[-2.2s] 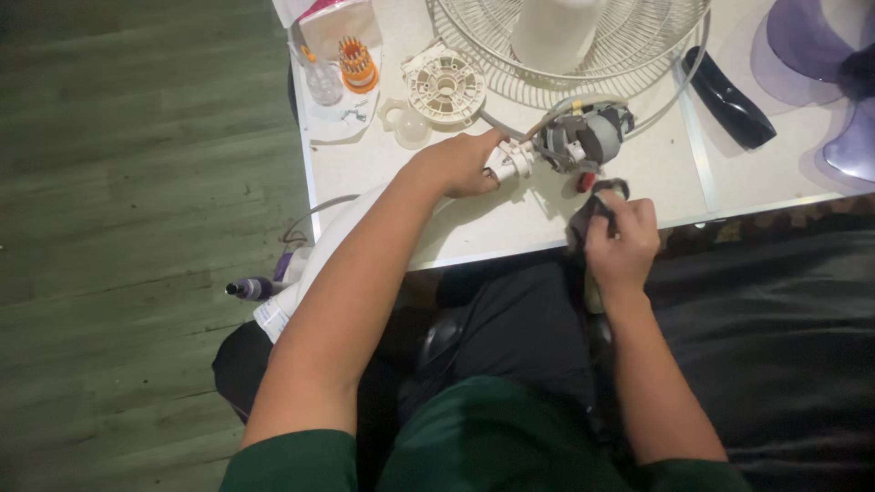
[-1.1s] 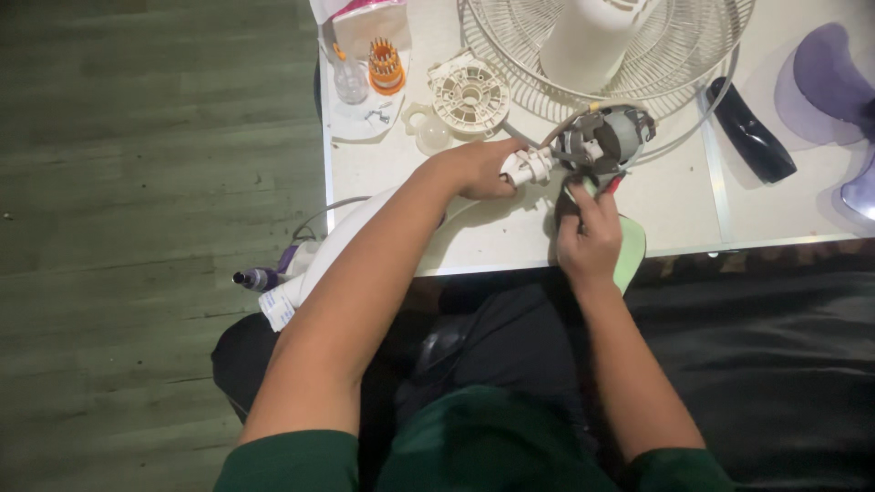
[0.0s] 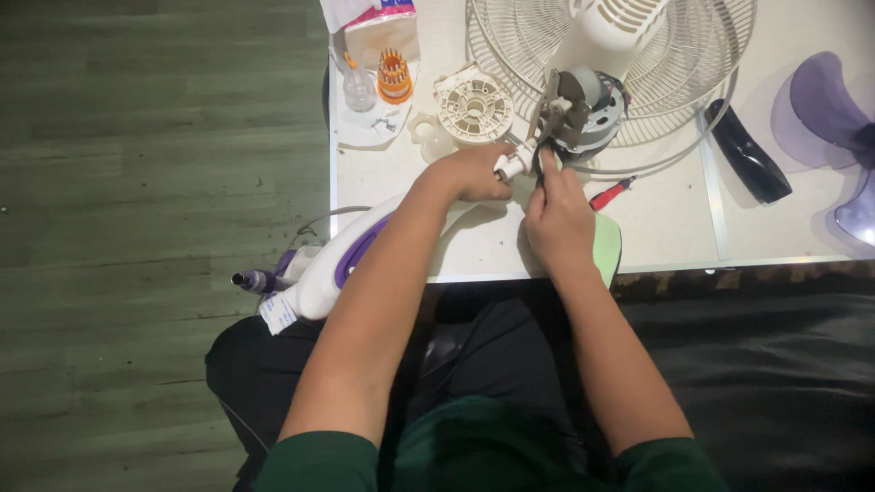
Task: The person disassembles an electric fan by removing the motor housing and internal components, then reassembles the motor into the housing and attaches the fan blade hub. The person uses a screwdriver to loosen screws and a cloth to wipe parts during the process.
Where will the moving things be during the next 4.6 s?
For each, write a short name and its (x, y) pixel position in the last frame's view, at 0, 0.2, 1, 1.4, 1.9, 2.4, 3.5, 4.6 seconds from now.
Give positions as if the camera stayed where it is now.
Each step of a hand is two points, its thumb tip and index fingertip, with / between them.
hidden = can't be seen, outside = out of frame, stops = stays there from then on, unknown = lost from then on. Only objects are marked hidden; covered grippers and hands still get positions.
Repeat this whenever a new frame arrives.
white and purple fan body with exposed motor: (582, 112) (576, 119) (578, 127) (574, 119) (571, 115) (567, 119) (543, 136) (558, 138)
grey and green cloth: (604, 246) (604, 245) (602, 247) (611, 242) (608, 235) (616, 243) (586, 230) (640, 274)
left hand: (505, 198)/(511, 149) (506, 200)/(513, 152) (507, 201)/(494, 156) (503, 194)/(488, 155) (499, 188)/(488, 156) (493, 191)/(486, 163) (492, 187)/(484, 157) (487, 188)/(483, 153)
right hand: (541, 188)/(544, 150) (538, 197)/(543, 154) (539, 210)/(544, 175) (547, 209)/(543, 180) (543, 187)/(541, 144) (564, 197)/(564, 174) (576, 122)/(563, 106) (686, 250)/(677, 228)

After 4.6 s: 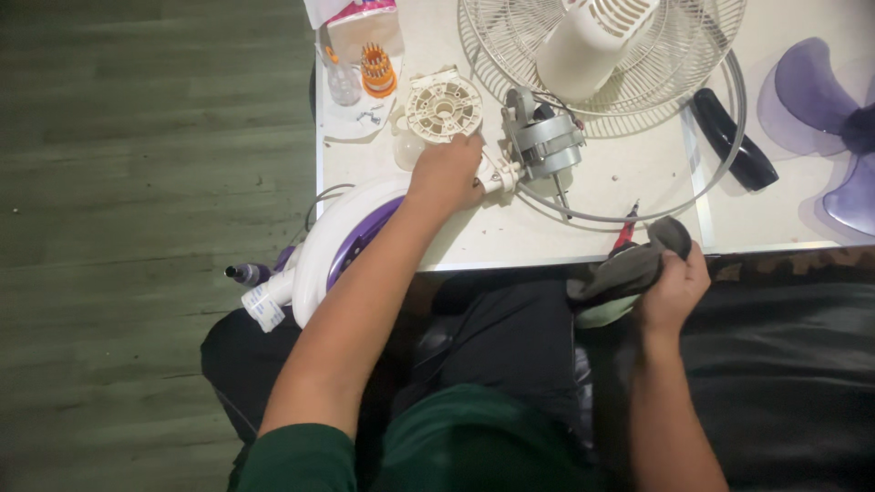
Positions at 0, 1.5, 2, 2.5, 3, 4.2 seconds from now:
grey and green cloth: (626, 273) (624, 288) (601, 260) (597, 244) (578, 240) (613, 243)
left hand: (476, 188)/(471, 153) (469, 190)/(479, 133) (532, 176)/(523, 140) (525, 173)/(518, 145) (530, 175)/(518, 147) (515, 105)/(509, 104)
right hand: (670, 250)/(662, 227) (676, 247)/(693, 244) (595, 164)/(595, 148) (617, 158)/(615, 143) (590, 162)/(588, 147) (561, 178)/(564, 157)

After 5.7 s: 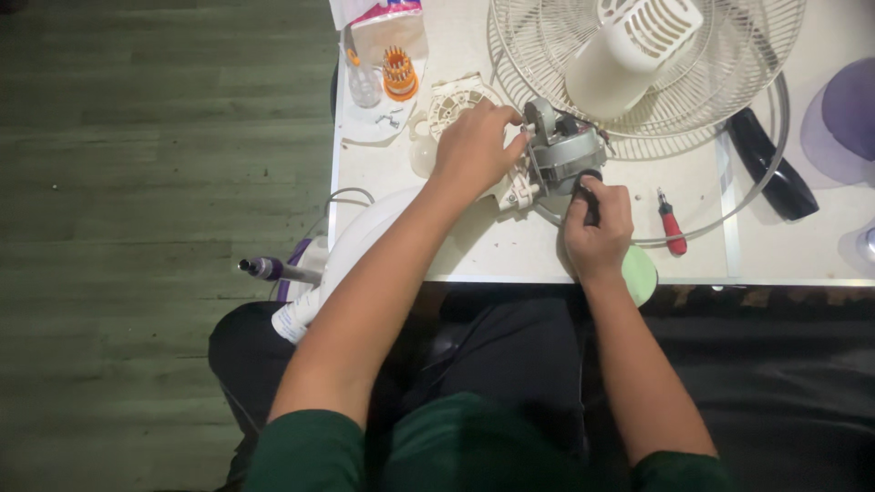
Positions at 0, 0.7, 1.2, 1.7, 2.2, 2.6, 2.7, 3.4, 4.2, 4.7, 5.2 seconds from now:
white and purple fan body with exposed motor: (565, 150) (568, 147) (565, 147) (563, 147) (563, 148) (562, 156) (562, 154) (578, 169) (583, 164) (582, 163) (577, 168)
grey and green cloth: (636, 271) (637, 269) (636, 268) (635, 266) (634, 266) (631, 268) (632, 268) (601, 233) (560, 228) (560, 300) (583, 259)
left hand: (525, 139)/(517, 126) (534, 126)/(528, 120) (521, 105)/(521, 112) (525, 121)/(519, 121) (544, 182)/(513, 139) (539, 159)/(510, 142) (540, 157)/(513, 137) (553, 181)/(529, 148) (538, 194)/(537, 163) (535, 189)/(532, 161) (556, 195)/(526, 160)
right hand: (582, 196)/(586, 178) (579, 196)/(582, 178) (580, 195)/(583, 178) (579, 195)/(583, 175) (580, 193)/(584, 175) (593, 190)/(598, 177) (603, 189)/(609, 174) (634, 186)/(635, 175) (560, 228)/(559, 185) (542, 217)/(555, 182) (605, 228)/(607, 194)

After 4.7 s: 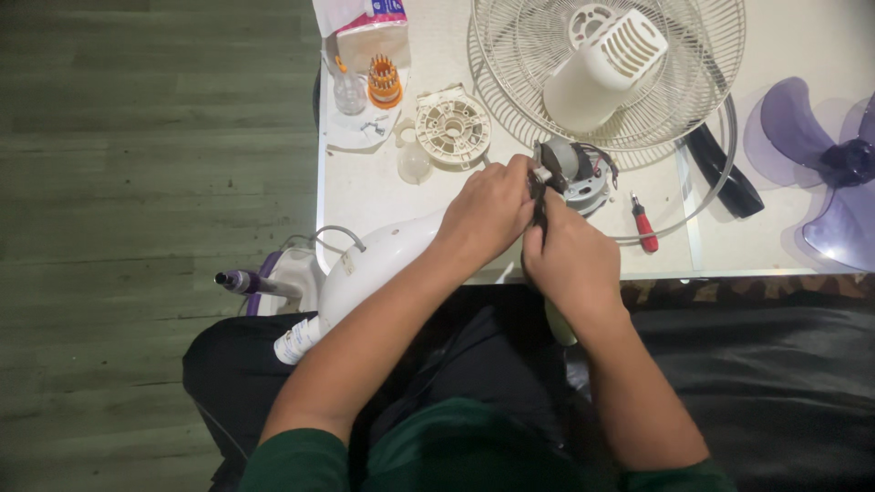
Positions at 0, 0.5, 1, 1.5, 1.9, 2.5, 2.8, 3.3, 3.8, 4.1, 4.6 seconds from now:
white and purple fan body with exposed motor: (574, 175) (569, 180) (562, 173) (564, 173) (563, 175) (566, 178) (562, 178) (567, 182) (564, 183) (562, 182) (557, 187)
grey and green cloth: (554, 307) (577, 267) (573, 284) (582, 288) (582, 293) (570, 255) (564, 229) (587, 267) (594, 266) (608, 257) (650, 272)
left hand: (529, 200)/(526, 173) (549, 206)/(520, 172) (550, 209)/(526, 173) (548, 208)/(524, 174) (548, 208)/(524, 175) (546, 209)/(522, 176) (547, 209)/(523, 177) (546, 208)/(519, 177) (543, 212)/(516, 179) (542, 209)/(515, 179) (538, 207)/(508, 179)
right hand: (536, 227)/(548, 193) (598, 238)/(599, 205) (574, 217)/(574, 182) (572, 217)/(573, 182) (571, 225)/(564, 193) (577, 245)/(584, 207) (556, 236)/(574, 189) (608, 227)/(603, 196) (618, 220)/(609, 193) (643, 210)/(652, 188) (701, 237)/(703, 218)

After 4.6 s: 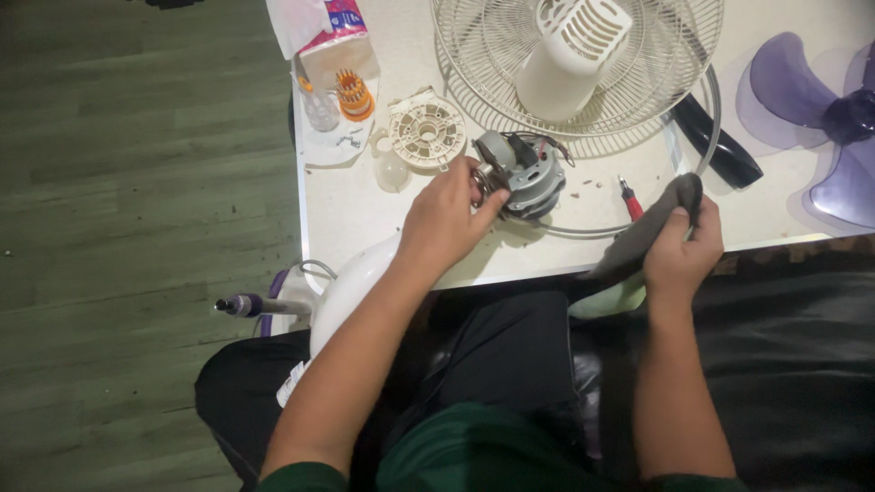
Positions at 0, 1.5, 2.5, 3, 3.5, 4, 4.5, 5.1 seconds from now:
white and purple fan body with exposed motor: (524, 174) (514, 166) (511, 168) (515, 165) (522, 175) (521, 186) (534, 196) (544, 202)
grey and green cloth: (634, 249) (551, 299) (543, 309) (546, 300) (549, 310) (555, 278) (559, 275) (576, 241)
left hand: (507, 196)/(475, 171) (477, 175)/(469, 173) (473, 176)/(468, 176) (478, 176)/(471, 176) (479, 173)/(472, 178) (498, 196)/(472, 180) (511, 221)/(481, 195) (523, 228)/(501, 196)
right hand: (682, 208)/(683, 188) (510, 226)/(496, 187) (503, 222)/(497, 186) (504, 221)/(496, 188) (528, 253)/(511, 211) (578, 250)/(583, 225) (585, 255)/(590, 233) (603, 206)/(601, 184)

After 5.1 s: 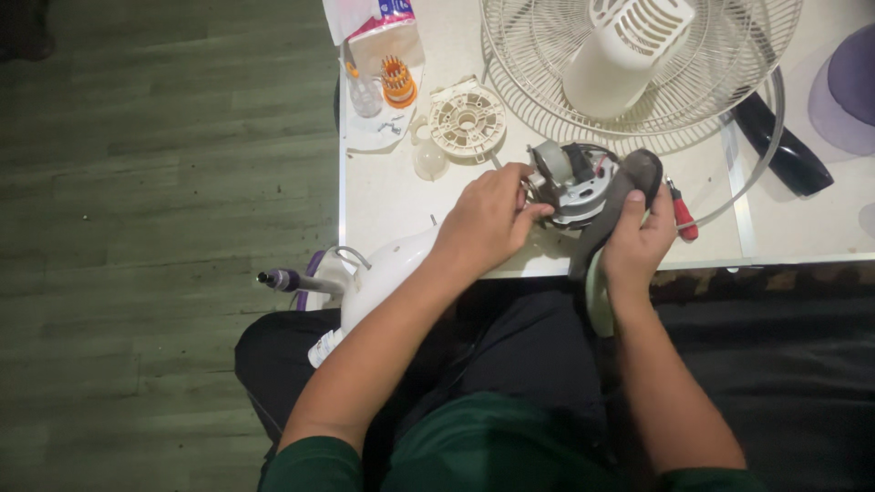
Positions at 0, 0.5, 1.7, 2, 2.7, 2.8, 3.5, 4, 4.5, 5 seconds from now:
white and purple fan body with exposed motor: (573, 183) (589, 177) (562, 161) (562, 159) (549, 155) (550, 151) (551, 152) (591, 153) (590, 155) (582, 158)
grey and green cloth: (606, 225) (606, 236) (614, 276) (614, 276) (600, 246) (599, 244) (604, 249) (614, 248) (588, 230) (594, 224)
left hand: (550, 209)/(528, 176) (565, 205)/(549, 170) (536, 164)/(512, 146) (535, 167)/(511, 154) (486, 224)/(483, 162) (478, 201)/(482, 152) (478, 205)/(475, 162) (506, 224)/(502, 177) (512, 233)/(516, 193) (513, 232)/(523, 203)
right hand: (635, 190)/(635, 168) (631, 193)/(637, 180) (532, 231)/(535, 204) (547, 227)/(553, 208) (614, 234)/(620, 218) (615, 235)/(619, 220) (622, 239)/(627, 220) (637, 239)/(638, 225) (593, 242)/(592, 218) (597, 226)/(599, 213)

